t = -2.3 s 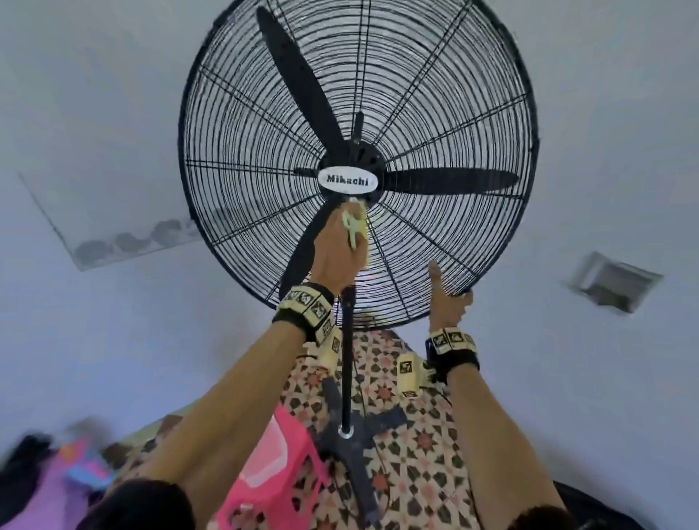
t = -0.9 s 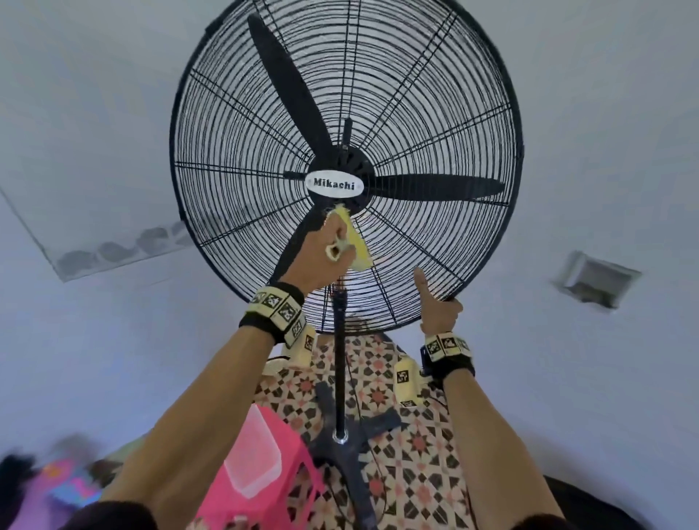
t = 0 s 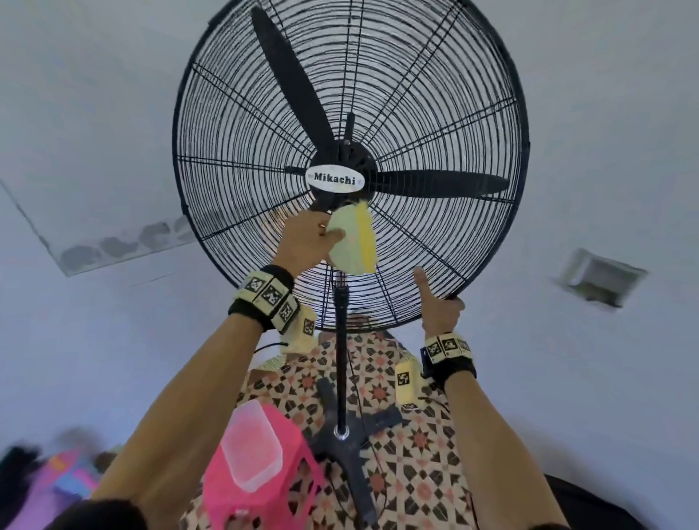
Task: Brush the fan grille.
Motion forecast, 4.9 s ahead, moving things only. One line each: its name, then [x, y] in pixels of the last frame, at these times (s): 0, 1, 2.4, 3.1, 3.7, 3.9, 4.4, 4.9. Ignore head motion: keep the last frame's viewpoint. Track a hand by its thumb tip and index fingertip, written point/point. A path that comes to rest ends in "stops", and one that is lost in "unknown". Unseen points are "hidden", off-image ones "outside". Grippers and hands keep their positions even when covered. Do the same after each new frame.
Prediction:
yellow hand brush: [352, 238] [321, 248] [342, 268] [317, 274] [352, 288] [329, 292] [326, 295] [337, 303]
left hand: [338, 228]/[326, 238] [307, 239]/[296, 250] [332, 260]/[320, 268] [308, 266]/[298, 274] [337, 280]/[330, 286] [318, 282]/[310, 289] [317, 289]/[309, 296] [326, 299]/[319, 306]
right hand: [419, 266]/[451, 299] [450, 241]/[487, 265] [448, 240]/[478, 263] [449, 242]/[481, 265] [442, 255]/[464, 284] [443, 252]/[459, 283] [432, 254]/[452, 281] [434, 257]/[456, 287]

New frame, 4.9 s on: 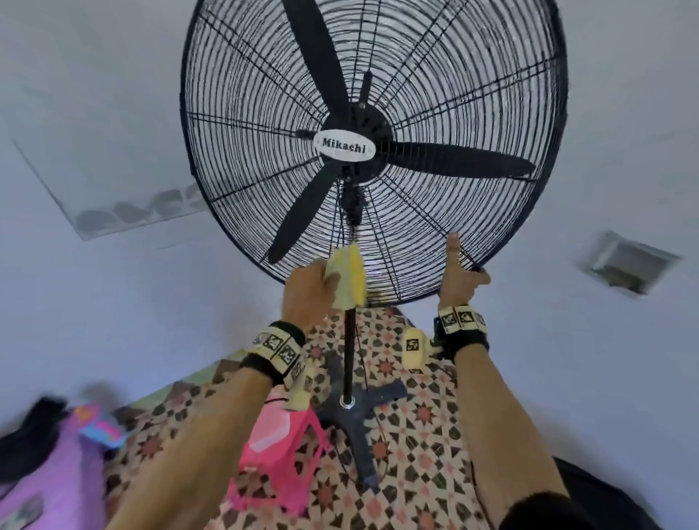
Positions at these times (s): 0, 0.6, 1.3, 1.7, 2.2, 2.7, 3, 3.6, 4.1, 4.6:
yellow hand brush: [347, 276] [374, 295] [311, 290] [341, 308] [340, 305] [374, 304] [315, 306] [339, 309] [337, 307] [356, 312]
left hand: [335, 272]/[328, 278] [356, 293]/[348, 296] [302, 290]/[294, 295] [330, 315]/[324, 312] [328, 311]/[322, 312] [356, 311]/[351, 308] [306, 316]/[300, 323] [352, 323]/[356, 332] [346, 318]/[350, 331] [362, 323]/[364, 334]

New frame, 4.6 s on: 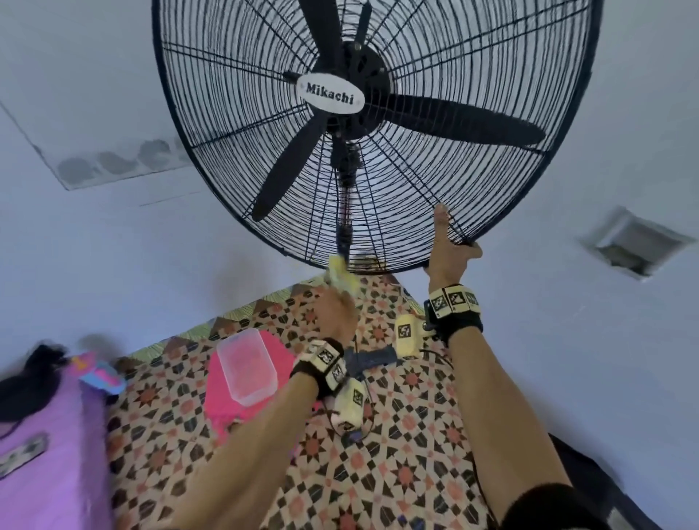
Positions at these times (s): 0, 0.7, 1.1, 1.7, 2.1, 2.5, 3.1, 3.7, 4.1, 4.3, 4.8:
yellow hand brush: [342, 279] [365, 282] [348, 236] [339, 186] [346, 171] [338, 153] [341, 182] [350, 210] [356, 260] [344, 201] [353, 229]
left hand: [347, 291]/[348, 301] [352, 285]/[345, 272] [325, 230]/[331, 218] [321, 143]/[322, 157] [333, 155]/[328, 154] [327, 153]/[315, 150] [338, 201]/[331, 199] [342, 213]/[334, 212] [350, 259]/[342, 258] [345, 224]/[336, 226] [354, 249]/[348, 248]
right hand: [442, 203]/[467, 237] [443, 206]/[473, 239] [438, 209]/[468, 243] [435, 209]/[470, 244] [437, 209]/[472, 241] [436, 209]/[471, 241] [435, 210]/[467, 242] [434, 212]/[466, 243] [435, 211]/[471, 245] [434, 211]/[468, 244] [428, 215]/[470, 245]

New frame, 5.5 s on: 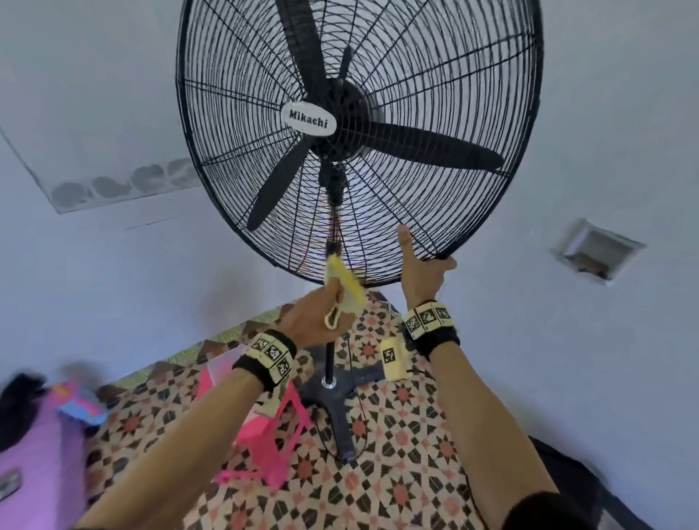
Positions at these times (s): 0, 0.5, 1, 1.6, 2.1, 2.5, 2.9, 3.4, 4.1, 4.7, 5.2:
yellow hand brush: [345, 286] [349, 294] [318, 273] [352, 299] [340, 279] [329, 242] [337, 239] [352, 237] [329, 143] [319, 171] [330, 160]
left hand: [356, 317]/[339, 301] [348, 319]/[364, 309] [330, 302]/[332, 279] [350, 315]/[357, 297] [333, 291]/[343, 279] [323, 259]/[336, 256] [322, 257]/[333, 247] [341, 240]/[352, 242] [326, 151]/[317, 152] [316, 181]/[305, 181] [324, 163]/[313, 164]
right hand: [405, 228]/[451, 257] [405, 225]/[448, 255] [403, 227]/[438, 251] [401, 228]/[437, 251] [404, 226]/[441, 247] [403, 228]/[437, 250] [393, 243]/[443, 258] [359, 266]/[362, 252] [445, 184]/[500, 200] [445, 186]/[488, 205] [443, 188]/[485, 205]

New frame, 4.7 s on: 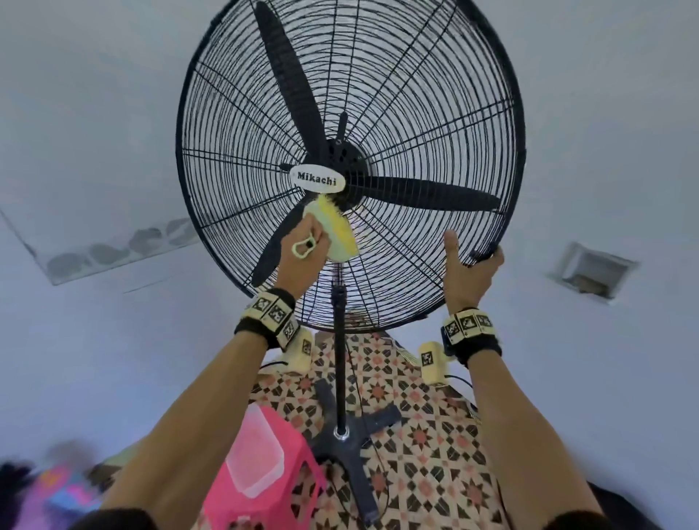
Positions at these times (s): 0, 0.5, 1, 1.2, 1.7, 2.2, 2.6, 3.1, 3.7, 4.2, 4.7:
yellow hand brush: [330, 228] [341, 218] [356, 234] [345, 242] [353, 237] [345, 256] [342, 267] [340, 274] [387, 274] [384, 281] [380, 303]
left hand: [327, 238]/[318, 240] [334, 221]/[325, 224] [347, 244]/[338, 247] [339, 245]/[329, 249] [342, 246]/[332, 250] [340, 264]/[331, 268] [340, 274]/[331, 279] [341, 278]/[332, 283] [379, 285]/[370, 293] [373, 296]/[365, 303] [373, 317]/[364, 324]
right hand: [452, 232]/[492, 244] [450, 234]/[490, 245] [449, 239]/[488, 251] [448, 236]/[488, 248] [446, 240]/[483, 251] [444, 240]/[485, 249] [445, 240]/[484, 247] [442, 241]/[486, 249] stops

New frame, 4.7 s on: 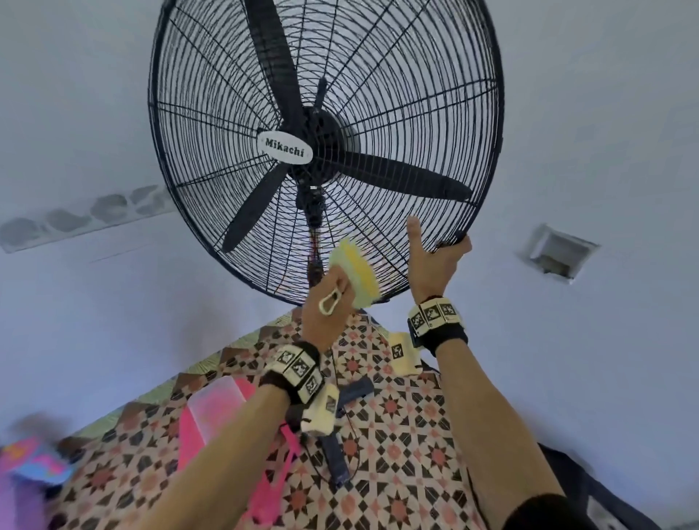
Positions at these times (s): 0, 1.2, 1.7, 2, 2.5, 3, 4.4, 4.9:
yellow hand brush: [353, 274] [303, 296] [359, 268] [358, 296] [352, 299] [358, 305] [344, 311] [376, 309]
black pedestal fan: [307, 146] [307, 147] [307, 147] [308, 148] [301, 148] [310, 150] [320, 152] [322, 153]
left hand: [345, 288]/[336, 295] [309, 304]/[295, 311] [346, 288]/[357, 286] [337, 312]/[335, 299] [332, 314]/[333, 316] [346, 321]/[345, 326] [363, 323]/[364, 318] [383, 326]/[389, 320]
right hand: [413, 217]/[457, 229] [411, 218]/[457, 228] [411, 217]/[457, 229] [410, 218]/[459, 229] [402, 221]/[454, 230] [404, 231]/[439, 235] stops

